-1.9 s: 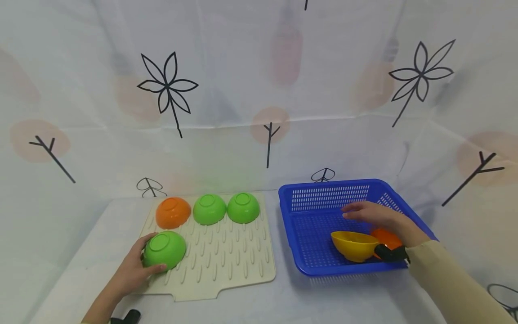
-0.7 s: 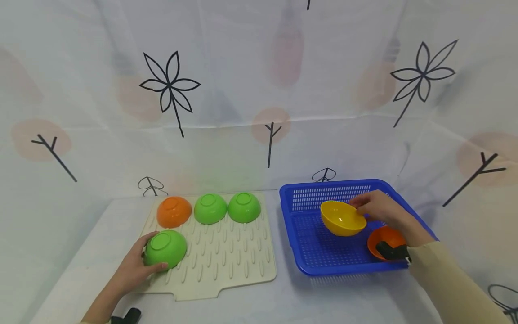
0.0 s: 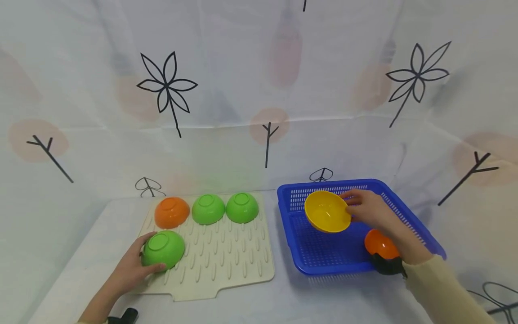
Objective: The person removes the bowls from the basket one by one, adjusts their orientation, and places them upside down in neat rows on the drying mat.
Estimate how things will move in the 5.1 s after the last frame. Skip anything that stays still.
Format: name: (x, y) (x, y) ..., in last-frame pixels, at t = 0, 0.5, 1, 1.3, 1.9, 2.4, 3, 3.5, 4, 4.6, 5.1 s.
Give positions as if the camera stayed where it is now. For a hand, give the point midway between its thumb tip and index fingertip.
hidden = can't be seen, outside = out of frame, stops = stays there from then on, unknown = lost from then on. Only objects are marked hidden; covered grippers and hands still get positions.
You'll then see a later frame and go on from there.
yellow plastic bowl: (328, 212) (311, 220) (293, 228) (279, 233) (253, 238) (249, 241) (251, 235) (252, 229) (246, 228) stops
left hand: (168, 250) (173, 235) (213, 227) (240, 233) (250, 237) (247, 241) (247, 237) (246, 234) (240, 232) (243, 237) (242, 236)
right hand: (350, 206) (334, 213) (315, 220) (301, 224) (277, 229) (272, 229) (277, 225) (278, 221) (276, 221) (268, 220) (266, 221)

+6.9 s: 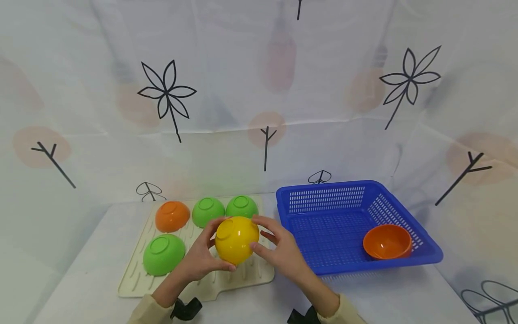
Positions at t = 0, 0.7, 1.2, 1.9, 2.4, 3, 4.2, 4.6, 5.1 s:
yellow plastic bowl: (237, 239) (223, 248) (212, 247) (208, 249) stops
left hand: (240, 242) (229, 250) (217, 249) (213, 248) stops
right hand: (257, 233) (241, 244) (229, 248) (225, 254) (225, 254) (231, 248) (366, 198) (377, 216) (393, 227)

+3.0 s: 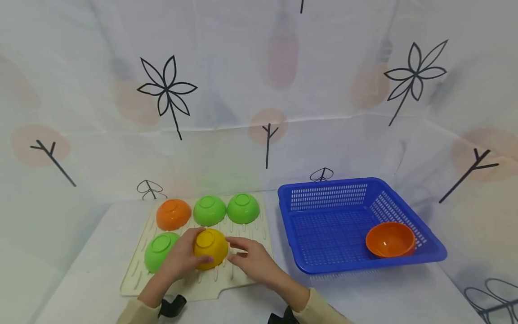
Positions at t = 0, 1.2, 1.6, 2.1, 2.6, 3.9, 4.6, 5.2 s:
orange plastic bowl: (390, 240) (390, 240) (390, 240) (386, 239) (384, 238) (356, 221) (330, 236) (303, 249)
right hand: (233, 247) (370, 196) (380, 214) (396, 225) (395, 225) (372, 210) (346, 222) (319, 233)

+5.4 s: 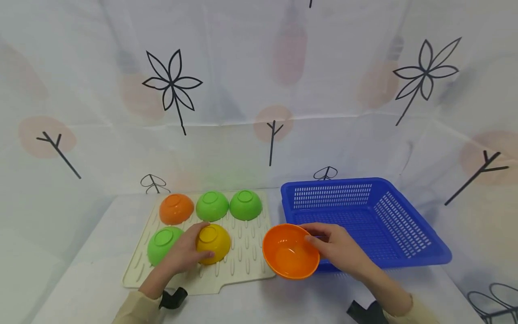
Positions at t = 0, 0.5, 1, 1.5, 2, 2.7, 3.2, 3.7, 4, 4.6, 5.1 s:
orange plastic bowl: (291, 251) (253, 254) (246, 248) (248, 242) (248, 239) (247, 240) (249, 239) (249, 240) (251, 239) (248, 235) (246, 235)
left hand: (218, 239) (219, 239) (221, 238) (229, 235) (240, 242) stops
right hand: (308, 234) (272, 235) (265, 231) (268, 227) (269, 226) (269, 226) (271, 227) (275, 231) (277, 232) (277, 228) (271, 229)

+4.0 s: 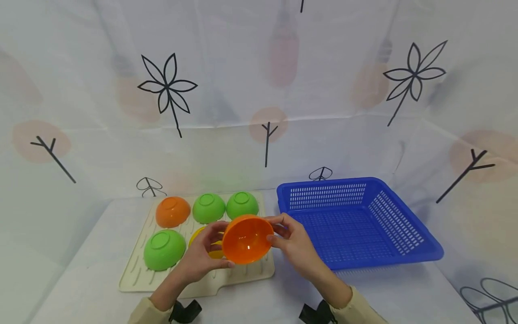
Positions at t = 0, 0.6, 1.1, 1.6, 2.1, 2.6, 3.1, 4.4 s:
left hand: (240, 243) (239, 242) (239, 245) (242, 247) (244, 243) (244, 242) (255, 241) (252, 240)
right hand: (274, 232) (273, 228) (267, 229) (261, 233) (259, 237) (256, 240) (261, 239) (261, 239)

